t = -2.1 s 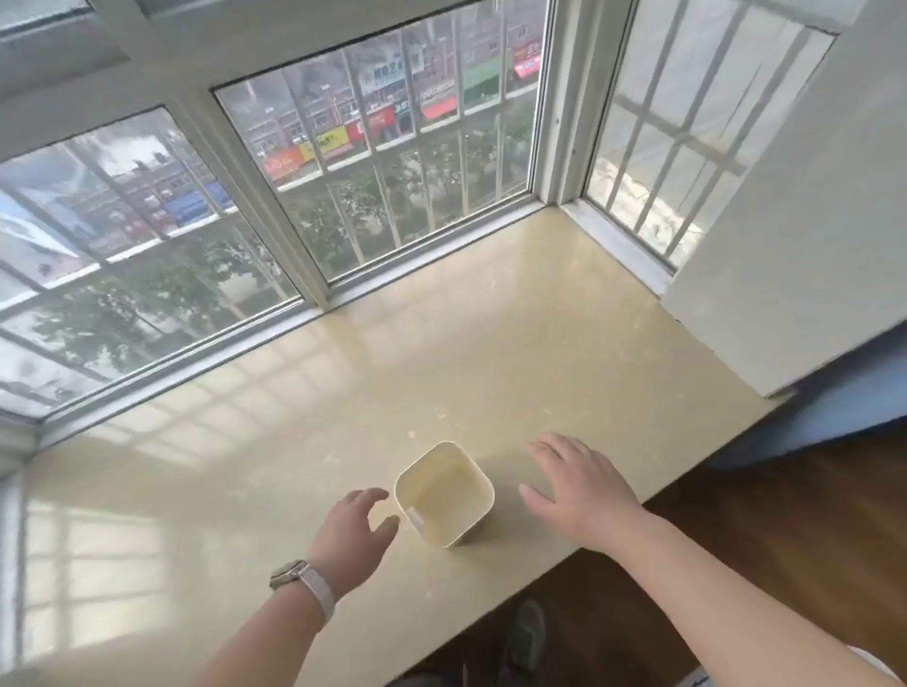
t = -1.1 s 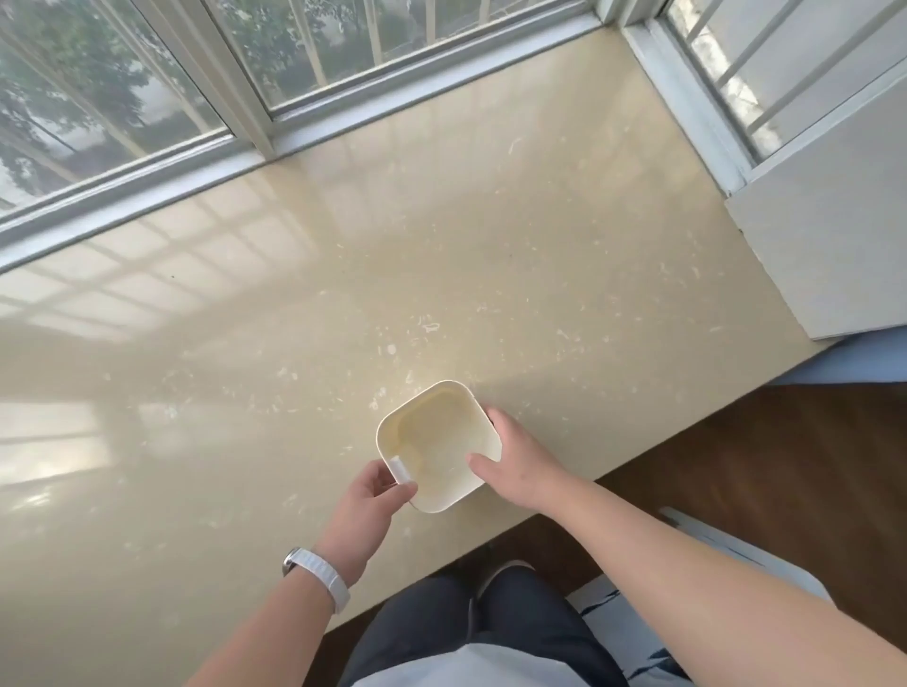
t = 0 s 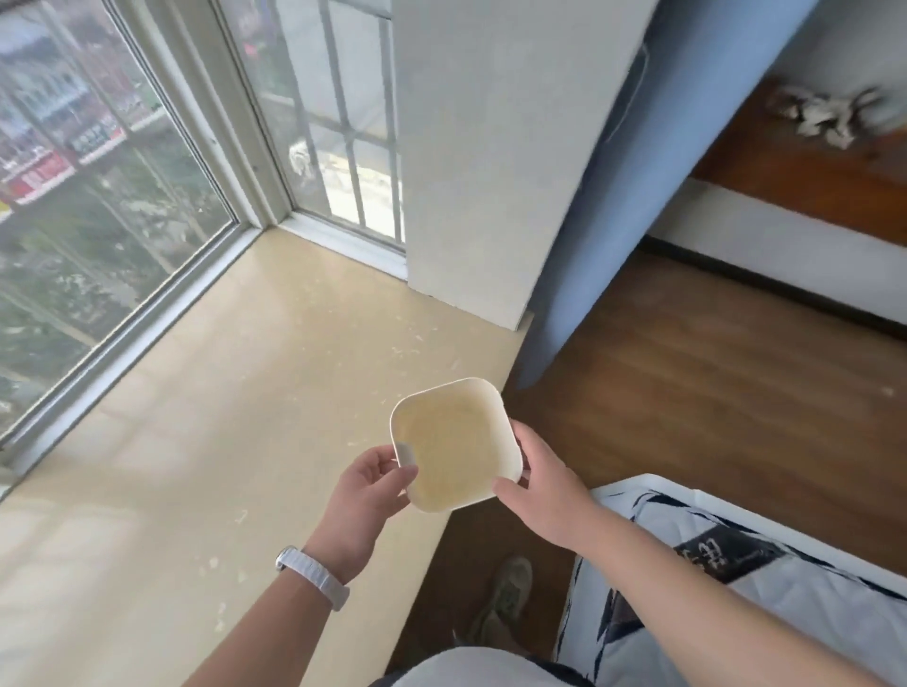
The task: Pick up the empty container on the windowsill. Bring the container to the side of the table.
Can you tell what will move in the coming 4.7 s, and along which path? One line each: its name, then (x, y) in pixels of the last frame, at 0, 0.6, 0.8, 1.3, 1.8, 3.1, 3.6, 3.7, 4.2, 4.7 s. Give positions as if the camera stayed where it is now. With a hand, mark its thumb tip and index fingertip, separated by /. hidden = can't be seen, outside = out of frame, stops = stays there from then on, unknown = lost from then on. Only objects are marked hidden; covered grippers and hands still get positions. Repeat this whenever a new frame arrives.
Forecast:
cream square plastic container: (455, 445) (729, 357) (799, 350) (862, 284) (855, 180) outside outside outside outside outside
left hand: (413, 469)/(416, 459) (667, 360)/(660, 365) (735, 342)/(724, 350) (792, 270)/(794, 281) (797, 172)/(804, 181) outside outside outside outside outside
right hand: (490, 479)/(495, 418) (766, 399)/(792, 351) (839, 390)/(868, 349) outside (876, 212)/(906, 192) outside outside outside outside outside

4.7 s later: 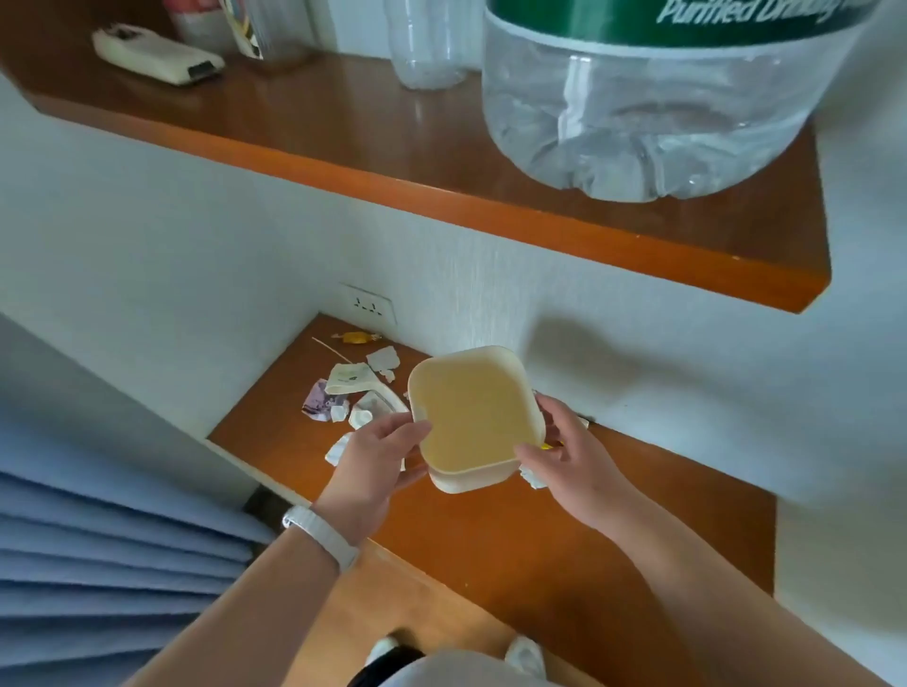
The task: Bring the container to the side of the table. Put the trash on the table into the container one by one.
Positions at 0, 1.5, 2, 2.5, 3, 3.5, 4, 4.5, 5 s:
cream square plastic container: (475, 416) (402, 429) (403, 428) (411, 437) (422, 423) (417, 420) (432, 427) (415, 436) (427, 424)
flat white tissue scrap: (533, 477) (528, 474) (517, 462) (450, 428) hidden hidden hidden hidden hidden
yellow candy wrapper: (538, 449) (538, 449) (538, 449) (538, 449) (538, 449) (531, 448) (536, 430) (452, 375) (446, 458)
left hand: (422, 419)/(431, 417) (358, 452)/(364, 451) (359, 446)/(366, 445) (370, 452)/(374, 450) (378, 440)/(385, 437) (372, 440)/(379, 439) (384, 442)/(387, 440) (367, 447)/(371, 448) (377, 436)/(381, 436)
right hand: (513, 445)/(519, 394) (536, 487)/(531, 470) (523, 467)/(519, 466) (459, 437)/(456, 431) (542, 432)/(543, 412) (537, 456)/(536, 441) (542, 441)/(535, 429) (450, 399)/(442, 380) (483, 384)/(480, 379)

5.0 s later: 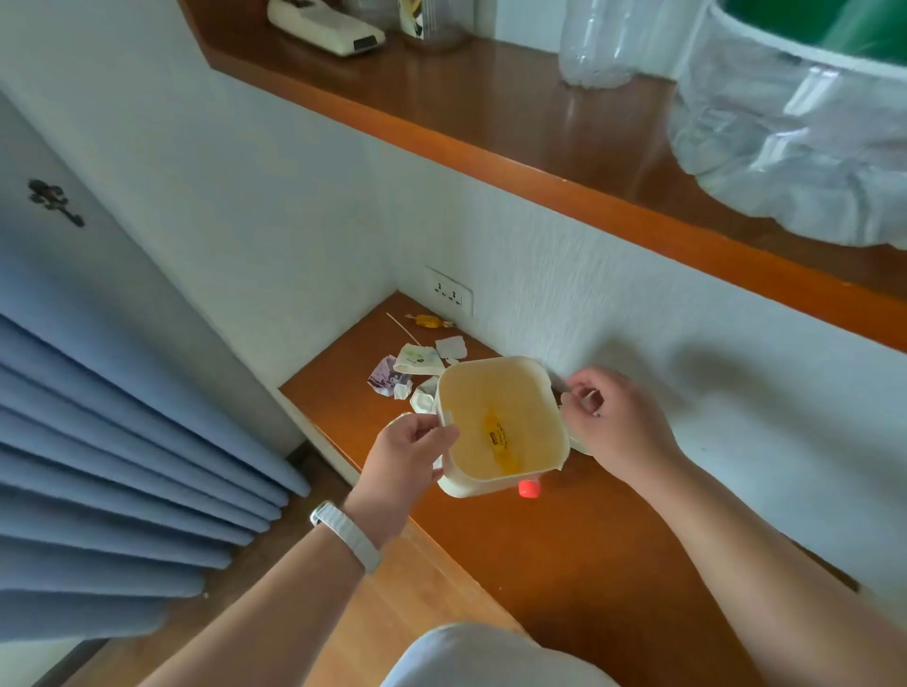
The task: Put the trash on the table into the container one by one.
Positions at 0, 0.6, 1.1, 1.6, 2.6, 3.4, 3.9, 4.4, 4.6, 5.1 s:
cream square plastic container: (500, 424) (496, 433) (504, 437) (524, 443) (505, 449) (526, 464) (521, 465) (490, 460) (489, 452) (493, 434)
orange candy wrapper: hidden (618, 450) (609, 467) (617, 405) (481, 454) stops
small crumpled white paper scrap: (642, 454) (642, 454) (642, 454) hidden hidden (617, 432) (576, 453) (531, 476) stops
small torn white paper scrap: (555, 456) (555, 456) (555, 456) (555, 456) (555, 456) (555, 456) (555, 456) (555, 456) (552, 457) (567, 478)
left hand: (450, 424)/(453, 426) (450, 440)/(451, 439) (456, 441)/(458, 442) (477, 439)/(479, 441) (459, 460)/(459, 458) (484, 472)/(480, 470) (477, 470)/(477, 470) (448, 476)/(448, 473) (446, 466)/(446, 464) (449, 439)/(451, 439)
right hand: (567, 397)/(564, 391) (612, 478)/(621, 451) (624, 483)/(624, 478) (659, 429)/(662, 419) (627, 474)/(629, 439) (603, 434)/(604, 424) (582, 475)/(574, 449) (567, 469)/(558, 445) (553, 467)/(544, 442) (570, 481)/(570, 468)

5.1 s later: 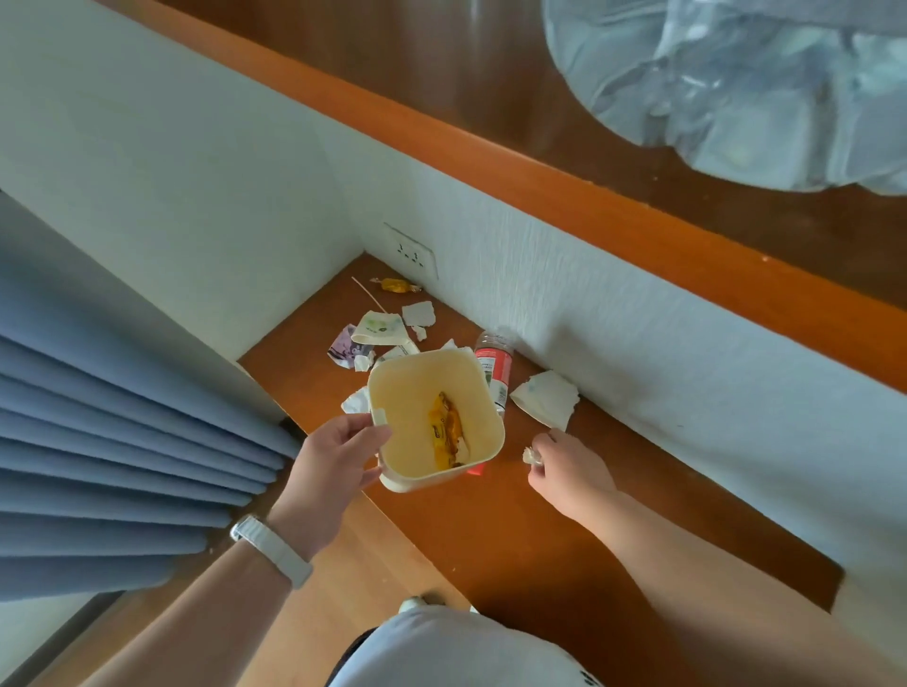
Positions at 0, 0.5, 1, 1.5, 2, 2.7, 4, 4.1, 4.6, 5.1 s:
cream square plastic container: (434, 416) (412, 390) (415, 378) (400, 386) (417, 380) (393, 407) (272, 435) (267, 443) (248, 457) (250, 451)
small torn white paper scrap: (531, 456) (462, 377) hidden hidden hidden hidden hidden hidden hidden hidden
crushed white paper cup: (546, 398) (546, 398) (546, 398) (536, 392) (541, 389) (445, 361) (256, 477) stops
long white tissue strip: (463, 365) (463, 365) (463, 365) (463, 365) (463, 365) (463, 365) (463, 365) (386, 402) (401, 408) (345, 420)
left hand: (383, 423)/(387, 422) (369, 389)/(373, 390) (365, 382)/(370, 381) (350, 394)/(354, 391) (367, 385)/(371, 382) (344, 408)/(348, 411) (225, 461)/(233, 463) (221, 470)/(228, 471) (199, 492)/(206, 493) (201, 482)/(214, 484)
right hand: (533, 460)/(535, 446) (451, 386)/(461, 366) (496, 337)/(493, 326) (543, 418)/(554, 382) (552, 421)/(560, 409) (474, 374)/(470, 362) (400, 445)/(393, 415) (398, 444)/(387, 416) (404, 437)/(391, 425) (386, 416)/(381, 405)

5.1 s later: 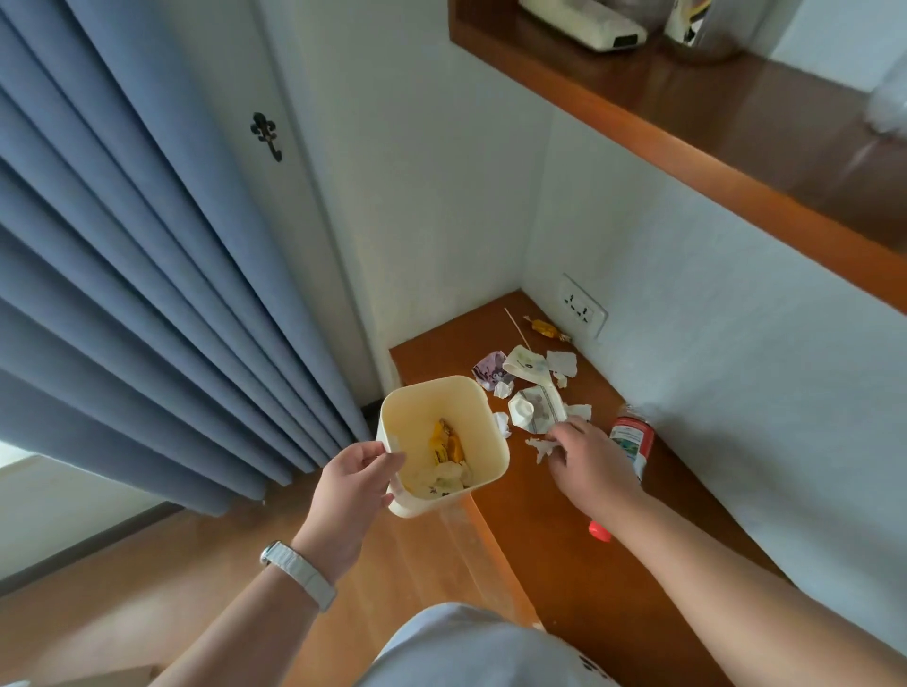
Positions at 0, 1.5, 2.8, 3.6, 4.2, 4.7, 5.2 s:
cream square plastic container: (442, 442) (454, 440) (406, 373) (409, 375) (422, 368) (447, 365) (449, 367)
long white tissue strip: (543, 448) (498, 423) (470, 290) stops
crumpled white tissue piece: (502, 424) hidden (489, 431) (444, 382) (434, 399) stops
small flat white paper piece: (578, 412) (578, 412) (578, 412) (578, 412) (576, 414) (575, 415) (567, 378)
left hand: (402, 455)/(402, 459) (419, 448)/(415, 451) (370, 381)/(372, 384) (375, 382)/(376, 385) (386, 373)/(387, 376) (412, 368)/(412, 370) (412, 370)/(414, 372)
right hand: (548, 452)/(545, 440) (503, 442)/(499, 414) (490, 423)/(484, 421) (438, 376)/(439, 364) (558, 401)/(565, 382) (571, 416)/(572, 410) (565, 379)/(567, 376)

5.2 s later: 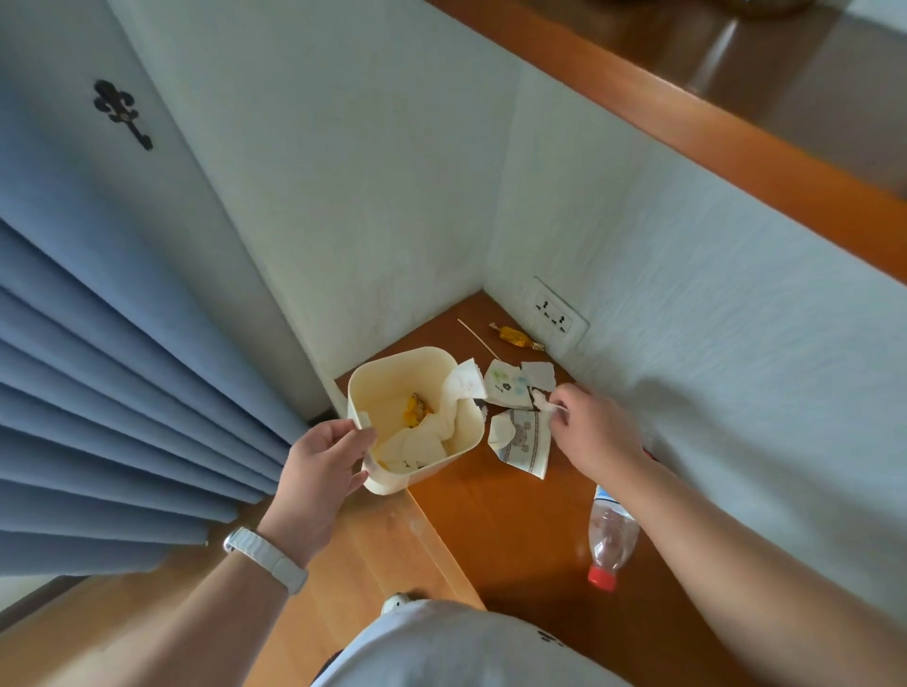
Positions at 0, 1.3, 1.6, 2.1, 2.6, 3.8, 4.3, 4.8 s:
cream square plastic container: (414, 418) (393, 444) (409, 446) (414, 434) (388, 444) (388, 446) (391, 434) (387, 436)
small flat white paper piece: (551, 407) (427, 465) stops
crushed gray-patterned paper cup: (520, 439) (516, 438) (518, 442) (516, 431) (451, 392) (398, 405) stops
small white paper wad: (476, 417) (476, 417) (476, 417) (476, 417) (476, 417) (476, 417) (471, 431) (469, 398)
left hand: (367, 429)/(369, 428) (348, 463)/(351, 463) (366, 462)/(367, 462) (366, 446)/(370, 447) (339, 459)/(345, 460) (340, 456)/(341, 459) (343, 447)/(346, 451) (340, 445)/(344, 449)
right hand: (552, 413)/(554, 409) (515, 448)/(539, 413) (513, 446)/(545, 409) (521, 429)/(529, 422) (462, 386)/(474, 364) (491, 435)/(493, 414) (473, 434)/(465, 422) (462, 404)/(462, 395)

